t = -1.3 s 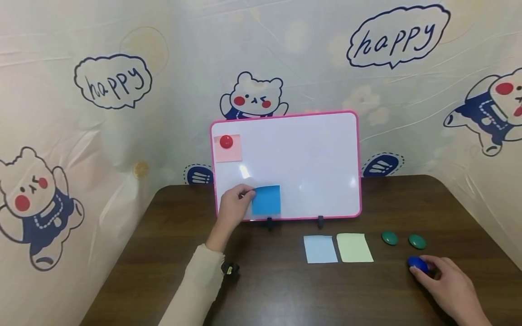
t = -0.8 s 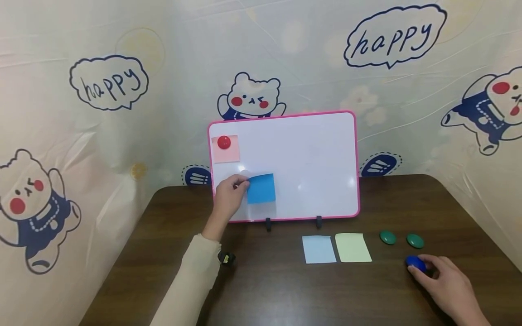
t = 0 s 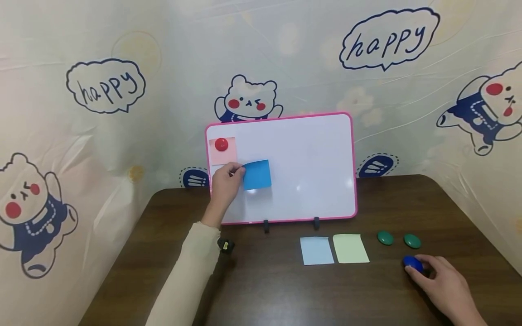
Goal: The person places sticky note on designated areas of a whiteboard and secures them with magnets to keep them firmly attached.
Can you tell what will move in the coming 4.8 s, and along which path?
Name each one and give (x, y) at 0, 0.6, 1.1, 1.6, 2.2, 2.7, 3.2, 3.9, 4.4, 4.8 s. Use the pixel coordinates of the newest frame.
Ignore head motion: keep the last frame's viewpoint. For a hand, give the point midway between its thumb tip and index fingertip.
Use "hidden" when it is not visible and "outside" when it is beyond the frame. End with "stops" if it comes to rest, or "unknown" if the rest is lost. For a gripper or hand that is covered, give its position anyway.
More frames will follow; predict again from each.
dark blue sticky note: (257, 175) (256, 165) (254, 157) (252, 151) stops
left hand: (236, 167) (235, 158) (232, 150) (231, 142) (230, 140) (230, 142) stops

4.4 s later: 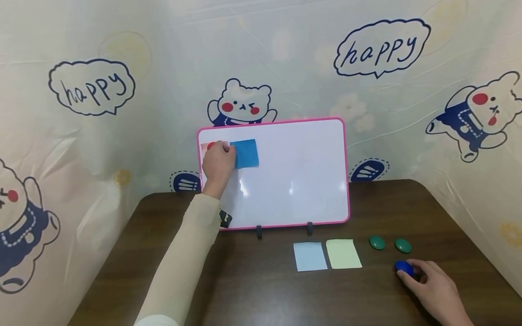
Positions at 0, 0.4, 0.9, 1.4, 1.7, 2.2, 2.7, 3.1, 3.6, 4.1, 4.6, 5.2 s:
round blue magnet: (405, 268) (405, 268) (404, 269) (400, 260) (385, 248) (365, 230) (351, 217) (347, 206) (332, 198) (316, 192) (305, 188) (286, 181)
right hand: (397, 267) (396, 268) (396, 267) (390, 259) (375, 248) (356, 231) (343, 221) (339, 209) (324, 202) (307, 196) (296, 191) (277, 183)

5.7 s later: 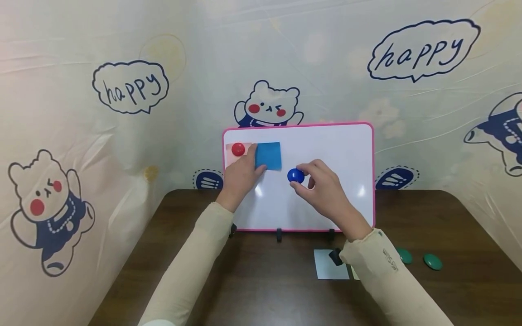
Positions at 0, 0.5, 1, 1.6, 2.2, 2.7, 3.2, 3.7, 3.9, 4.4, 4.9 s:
round blue magnet: (296, 176) (285, 169) (275, 161) (269, 155) (270, 155) (269, 151) stops
right hand: (285, 178) (274, 171) (265, 161) (259, 155) (261, 155) (260, 150) (258, 149) (257, 150) (257, 150) (258, 148) (263, 151)

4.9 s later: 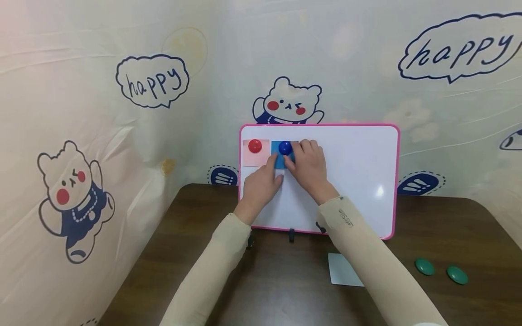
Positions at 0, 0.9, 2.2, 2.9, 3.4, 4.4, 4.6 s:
left hand: (272, 166) (280, 213) (309, 247) (310, 253) (310, 253) (319, 262) (320, 262)
right hand: (281, 150) (327, 202) (423, 253) (415, 264) stops

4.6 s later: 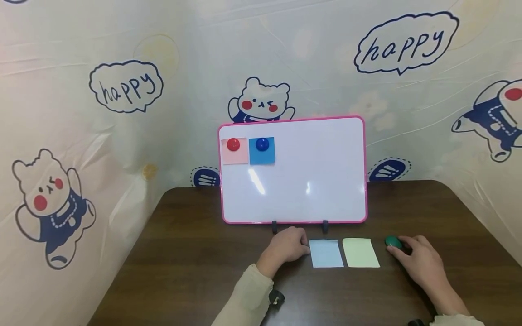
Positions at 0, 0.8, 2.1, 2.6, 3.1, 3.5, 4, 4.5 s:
light blue sticky note: (326, 254) (328, 254) (321, 240) (321, 240) (319, 234) (311, 226) (305, 210) (300, 194)
left hand: (300, 249) (304, 244) (298, 232) (297, 231) (294, 224) (288, 215) (283, 198) (278, 182)

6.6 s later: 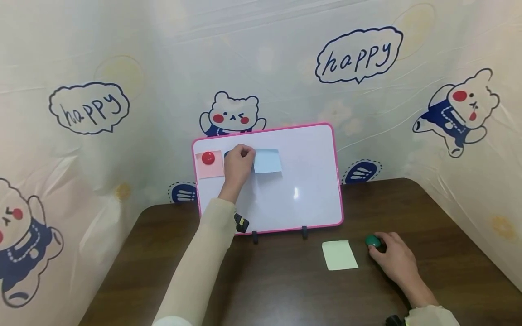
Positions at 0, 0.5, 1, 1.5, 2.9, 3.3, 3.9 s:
left hand: (245, 151) (246, 151) (246, 152) (246, 153) (247, 155) (247, 158) (250, 161)

